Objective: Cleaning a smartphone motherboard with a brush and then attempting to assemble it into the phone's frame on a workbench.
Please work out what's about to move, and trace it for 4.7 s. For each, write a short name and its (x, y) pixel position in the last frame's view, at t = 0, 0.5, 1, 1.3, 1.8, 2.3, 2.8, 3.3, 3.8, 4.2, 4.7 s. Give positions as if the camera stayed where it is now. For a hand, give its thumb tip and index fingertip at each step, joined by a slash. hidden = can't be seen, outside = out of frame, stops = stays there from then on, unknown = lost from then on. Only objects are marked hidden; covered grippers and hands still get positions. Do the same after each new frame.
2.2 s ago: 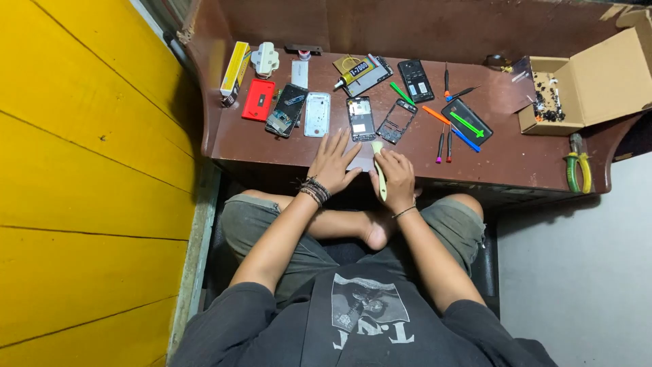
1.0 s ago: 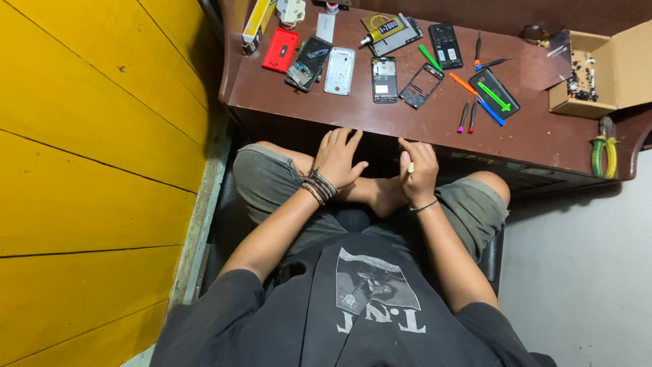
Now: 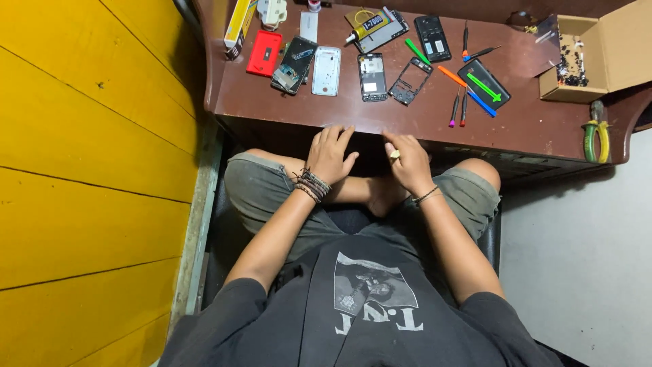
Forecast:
pale green cleaning brush: (394, 155) (370, 156) (403, 126) (441, 68) (462, 37) (436, 71) (434, 79) (459, 67) stops
left hand: (357, 155)/(354, 126) (357, 173)/(356, 124) (355, 168)/(355, 122) (366, 144)/(357, 115) (398, 98)/(406, 66) (399, 102)/(395, 92) (395, 105)/(394, 90) (395, 105)/(390, 88) (393, 105)/(389, 91) (392, 105)/(389, 92) (395, 88)/(394, 83)
right hand: (385, 147)/(381, 133) (368, 165)/(389, 126) (394, 134)/(398, 116) (428, 84)/(430, 67) (444, 74)/(450, 61) (425, 90)/(428, 82) (420, 90)/(422, 80) (405, 108)/(410, 96) (401, 104)/(408, 98) (400, 106)/(405, 91) (401, 96)/(410, 79)

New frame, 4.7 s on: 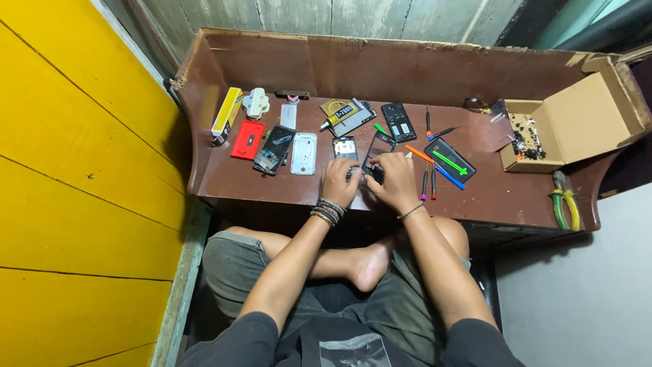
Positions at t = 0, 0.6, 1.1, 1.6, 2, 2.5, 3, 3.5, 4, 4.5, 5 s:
black hollow phone frame: (378, 155) (369, 133) (367, 132) (367, 147) stops
screwdriver with magenta cap: (425, 182) (425, 182) (425, 182) (425, 182) (425, 182) (425, 182) (425, 182) (421, 173) (430, 175) (425, 175) (418, 165)
screwdriver with red cap: (433, 181) (433, 181) (433, 181) (433, 181) (433, 181) (433, 181) (433, 181) (433, 181) (434, 176) (432, 175) (424, 169)
left hand: (361, 171)/(359, 166) (355, 142)/(367, 138) (355, 143)/(369, 137) (312, 172)/(310, 167) (304, 172)/(301, 162) (308, 174)/(303, 168) (302, 172)/(298, 165) (301, 173)/(297, 167) (304, 174)/(299, 169) (302, 173)/(299, 168) (306, 170)/(304, 165)
right hand: (366, 178)/(372, 163) (366, 163)/(377, 149) (371, 156)/(371, 149) (379, 165)/(375, 156) (390, 165)/(388, 161) (397, 174)/(403, 170) (439, 173)/(437, 170) (418, 184)/(426, 181) (432, 188)/(439, 183) (429, 189)/(435, 189) (424, 181)/(425, 180)

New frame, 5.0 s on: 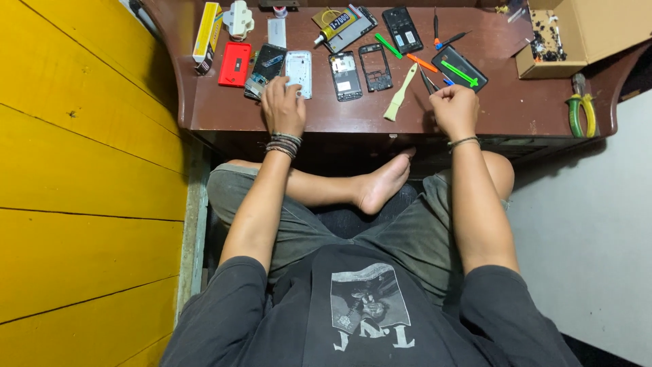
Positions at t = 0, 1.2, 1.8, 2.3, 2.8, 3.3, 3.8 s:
screwdriver with magenta cap: (427, 84) (396, 76) (396, 77) (392, 80) (380, 97) (391, 100) (399, 101)
left hand: (302, 96)/(300, 90) (411, 76)/(406, 56) (413, 80)/(401, 41) (411, 81)/(395, 42) (369, 63)/(375, 67) (355, 77)/(361, 84) (358, 89)/(360, 109)
right hand: (433, 101)/(435, 100) (393, 111)/(391, 107) (396, 114)/(389, 112) (392, 116)/(383, 113) (386, 117)/(378, 113) (387, 108)/(385, 101) (391, 101)/(393, 95)

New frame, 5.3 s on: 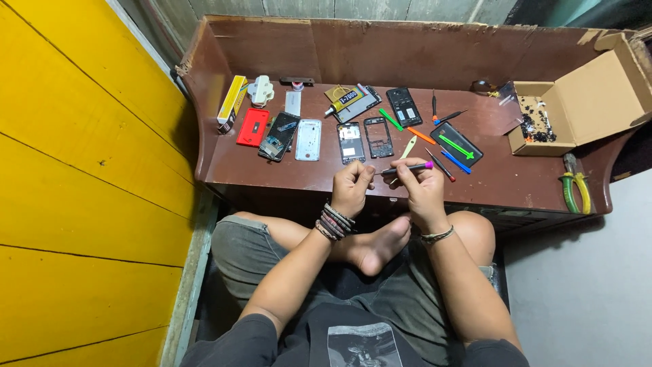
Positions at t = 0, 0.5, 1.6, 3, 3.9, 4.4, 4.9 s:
screwdriver with magenta cap: (403, 169) (416, 164) (399, 170) (407, 164) (403, 165) (404, 160) (426, 148)
left hand: (372, 166)/(370, 183) (352, 157)/(357, 177) (370, 167)/(365, 185) (372, 168)/(375, 179) (374, 169)/(374, 177) (373, 165)/(374, 176) (342, 161)/(345, 176)
right hand: (401, 166)/(395, 164) (416, 159)/(408, 158) (396, 167)/(391, 166) (396, 164)/(391, 163) (392, 164)/(387, 163) (402, 158)/(398, 157) (428, 146)/(426, 145)

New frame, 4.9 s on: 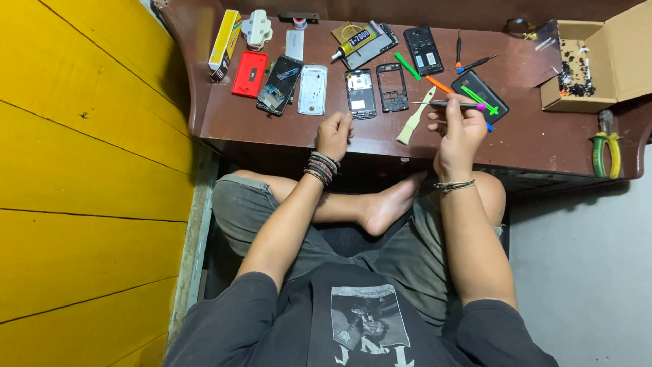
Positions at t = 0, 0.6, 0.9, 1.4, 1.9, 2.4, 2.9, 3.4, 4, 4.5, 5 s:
screwdriver with magenta cap: (450, 103) (449, 104) (429, 131) (408, 133) (381, 134) (369, 129) (350, 128) (320, 119) (327, 119) (330, 124) (335, 124)
left hand: (349, 113)/(352, 129) (363, 138)/(361, 130) (371, 143)/(371, 121) (372, 144)/(369, 125) (369, 144)/(361, 123) (366, 142)/(361, 118) (304, 112)/(301, 99) (307, 114)/(306, 105) (316, 111)/(313, 99) (322, 110)/(318, 106) (318, 107)/(316, 106)
right hand: (453, 100)/(450, 98) (449, 98)/(450, 100) (416, 125)/(414, 121) (401, 129)/(396, 121) (382, 139)/(371, 129) (370, 120)/(363, 110) (357, 131)/(345, 109) (326, 133)/(317, 121) (327, 130)/(319, 120) (328, 133)/(321, 122) (334, 131)/(326, 119)

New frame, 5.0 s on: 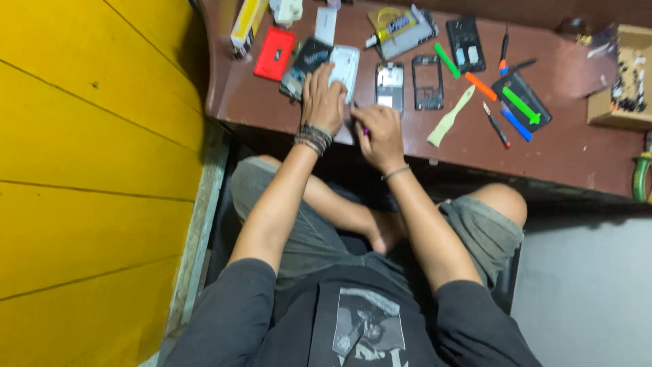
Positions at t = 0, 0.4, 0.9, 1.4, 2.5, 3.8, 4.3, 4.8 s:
screwdriver with magenta cap: (361, 116) (368, 113) (385, 117) (445, 74) (438, 83) stops
left hand: (342, 95)/(340, 94) (342, 98)/(343, 96) (340, 88)/(338, 87) (391, 93)/(384, 80) (395, 99)/(388, 87) (391, 97)/(385, 77) (385, 97)/(375, 69) (389, 97)/(372, 65)
right hand: (359, 123)/(352, 110) (365, 122)/(361, 107) (378, 117)/(377, 101) (437, 72)/(431, 59) (429, 92)/(426, 81) (426, 95)/(424, 86) stops

